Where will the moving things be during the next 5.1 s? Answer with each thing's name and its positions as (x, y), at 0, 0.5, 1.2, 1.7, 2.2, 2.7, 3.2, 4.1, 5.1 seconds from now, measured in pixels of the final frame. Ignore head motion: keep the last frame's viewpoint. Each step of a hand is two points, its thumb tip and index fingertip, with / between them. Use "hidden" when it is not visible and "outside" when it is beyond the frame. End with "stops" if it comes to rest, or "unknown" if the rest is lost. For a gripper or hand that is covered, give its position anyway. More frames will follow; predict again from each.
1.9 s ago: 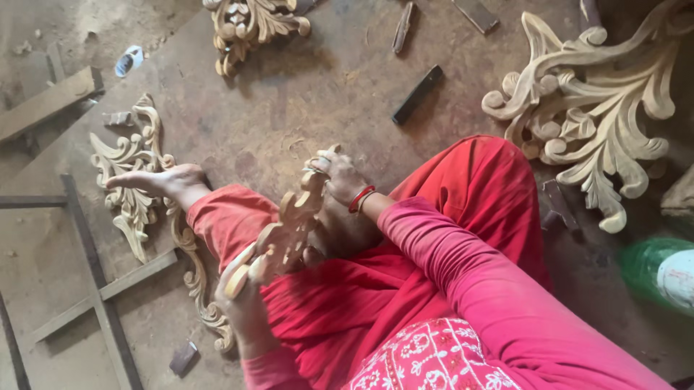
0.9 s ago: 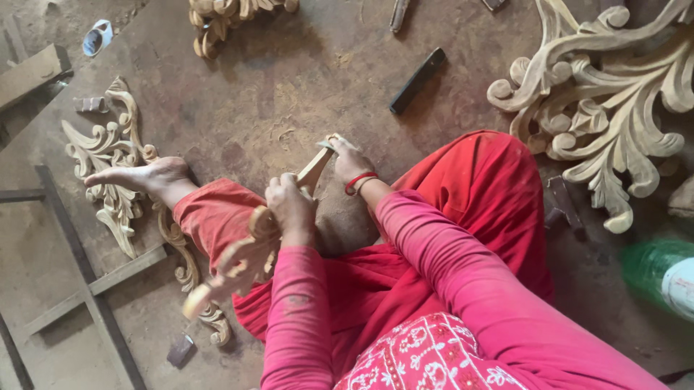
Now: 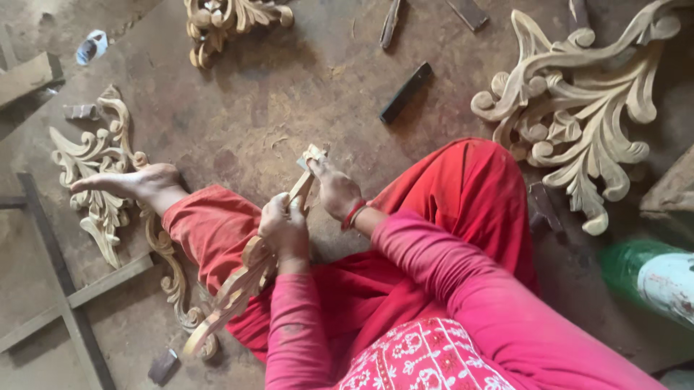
carved wooden leaf ornament: (258, 251) (258, 251) (259, 246) (289, 224) (255, 253) (281, 212) (258, 248) (263, 242) (255, 254)
grey sanding block: (306, 163) (314, 152) (302, 170) (292, 178) (278, 189) (289, 176) (278, 191) hidden hidden
left hand: (299, 198)/(289, 197) (291, 199)/(284, 196) (297, 191)/(294, 187) (326, 253)/(288, 229) (272, 211)/(272, 215) (273, 210)/(272, 214) (274, 205)/(272, 211) (272, 200)/(268, 207) (281, 264)/(237, 244)
right hand: (324, 173)/(311, 151) (325, 156)/(314, 144) (320, 178)/(306, 162) (306, 185)/(294, 168) (292, 189)/(276, 175) (317, 186)/(296, 173) (299, 194)/(271, 183) (289, 193)/(272, 181) (283, 197)/(278, 190)

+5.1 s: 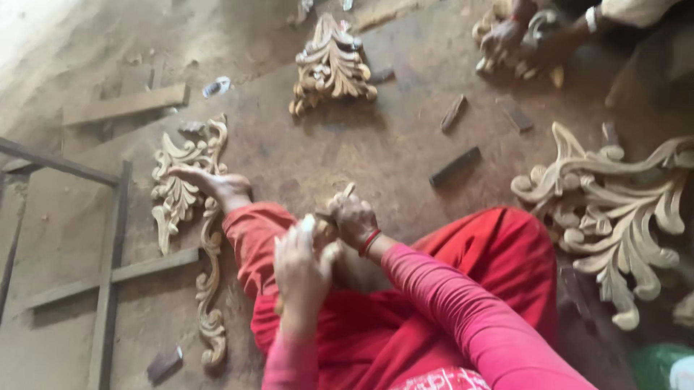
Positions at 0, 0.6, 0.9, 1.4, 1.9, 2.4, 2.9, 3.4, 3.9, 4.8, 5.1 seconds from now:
carved wooden leaf ornament: (320, 230) (326, 241) (317, 221) (327, 189) (327, 184) (326, 188) (317, 209) (317, 202) (329, 188) (321, 184) (330, 170)
left hand: (336, 246)/(310, 216) (333, 271)/(308, 253) (306, 232)/(309, 224) (331, 195)/(320, 186) (335, 196)/(323, 187) (332, 198)/(319, 190) (315, 214)/(303, 206) (318, 199)/(302, 207) (331, 183)/(319, 181) (319, 167)/(310, 169) (335, 168)/(325, 172)
right hand: (338, 212)/(337, 205) (339, 205)/(342, 197) (343, 207)/(345, 200) (347, 199)/(352, 194) (352, 191)/(360, 190) (359, 190)/(360, 186) (358, 190)/(356, 199) (364, 188)/(366, 183) (353, 201)/(356, 192) (348, 196)/(350, 185) (357, 177)/(361, 175)

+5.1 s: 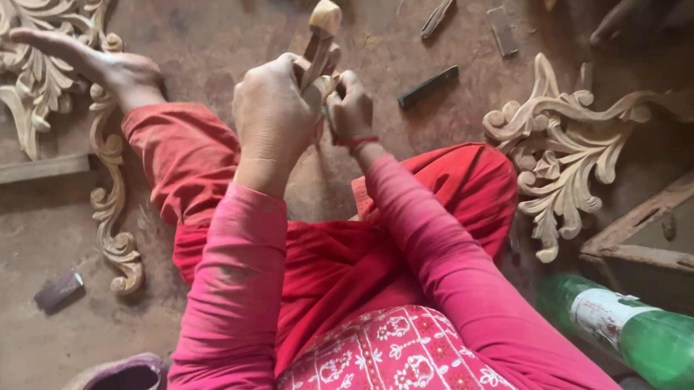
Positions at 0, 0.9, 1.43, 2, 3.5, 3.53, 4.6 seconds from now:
carved wooden leaf ornament: (318, 70) (285, 101) (279, 100) (275, 117) (279, 158) (281, 161) (295, 135)
long black sanding stick: (427, 88) (432, 87) (390, 109) (328, 141) hidden hidden (341, 144)
left hand: (327, 70)/(309, 74) (281, 76)/(258, 90) (274, 80)/(253, 89) (271, 104)/(255, 113) (264, 169)/(252, 172) (265, 171)/(252, 173) (289, 134)/(274, 123)
right hand: (328, 86)/(332, 83) (439, 62)/(450, 59) (407, 62)/(411, 46) (309, 131)/(300, 117) (312, 163)/(294, 144) (309, 161)/(293, 142) (329, 151)/(329, 133)

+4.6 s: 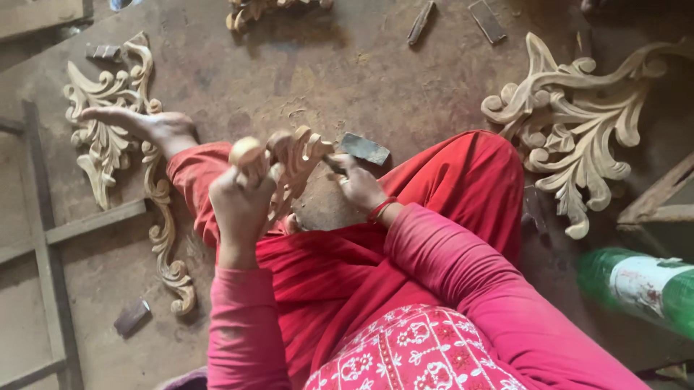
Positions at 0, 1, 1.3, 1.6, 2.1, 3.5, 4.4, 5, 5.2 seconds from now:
carved wooden leaf ornament: (284, 168) (286, 130) (283, 134) (284, 133) (278, 133) (261, 189) (282, 193) stops
long black sanding stick: (336, 167) hidden hidden hidden hidden (326, 195) (309, 159) (296, 165) (292, 167)
left hand: (278, 169)/(264, 161) (289, 110)/(275, 108) (284, 114)/(268, 111) (285, 117)/(268, 113) (281, 120)/(264, 116) (233, 197)/(220, 190) (269, 204)/(258, 200) (277, 204)/(268, 203) (276, 206)/(266, 202)
right hand: (334, 173)/(332, 156) (309, 152)/(315, 147) (312, 156)/(318, 150) (312, 159)/(316, 153) (310, 146)/(314, 145) (321, 187)/(314, 170) (304, 155)/(308, 146) (295, 170)/(298, 165) (298, 169)/(302, 164)

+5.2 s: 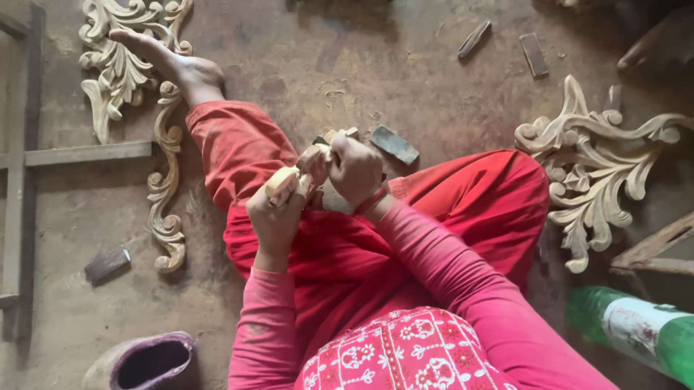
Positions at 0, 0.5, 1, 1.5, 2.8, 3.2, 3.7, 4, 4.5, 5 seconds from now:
long black sanding stick: (323, 144) (322, 144) (348, 131) (336, 152) hidden (337, 144) (328, 141) (330, 142) (319, 162) (324, 180)
left hand: (304, 179)/(294, 172) (305, 182)/(295, 174) (307, 186)/(299, 182) (310, 188)/(300, 182) (311, 189)/(303, 187) (308, 197)/(298, 194) (299, 194)/(290, 195) (296, 191)/(292, 200) (283, 202)/(272, 196) (294, 202)/(286, 197)
right hand: (329, 147)/(333, 143) (325, 148)/(330, 144) (333, 136)/(342, 127) (325, 142)/(336, 131) (333, 131)/(323, 140) (340, 131)/(338, 132) (335, 157)/(329, 134) (336, 162)/(318, 144) (323, 178)/(307, 143) (323, 176)/(310, 147)

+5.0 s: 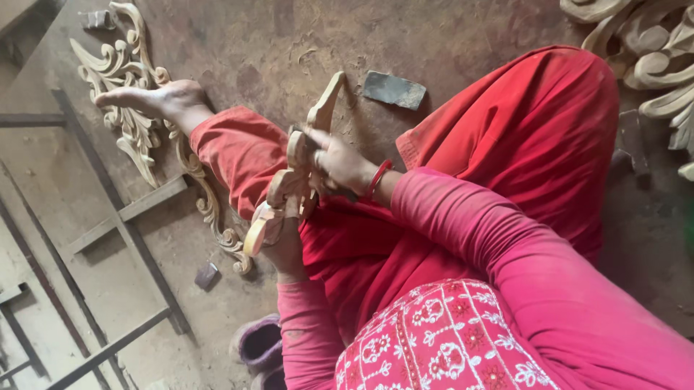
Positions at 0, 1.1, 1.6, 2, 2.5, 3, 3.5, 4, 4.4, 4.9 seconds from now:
carved wooden leaf ornament: (293, 173) (273, 180) (268, 171) (255, 174) (283, 171) (298, 166) (301, 165) (299, 168) (291, 162) (293, 155)
left hand: (294, 205)/(284, 204) (248, 221)/(236, 213) (241, 228)/(228, 203) (243, 227)/(227, 214) (250, 150)/(227, 140) (304, 175)/(285, 168) (297, 169)/(288, 171) (293, 167)/(281, 167) (279, 169)/(269, 167) (285, 168)/(275, 163)
right hand: (318, 163)/(298, 135) (315, 150)/(299, 135) (296, 213)/(273, 199) (278, 168)/(258, 153) (298, 136)/(280, 126) (300, 149)/(281, 142) (298, 149)/(279, 144) (300, 145)/(280, 140) (306, 163)/(287, 143) (301, 170)/(279, 151)

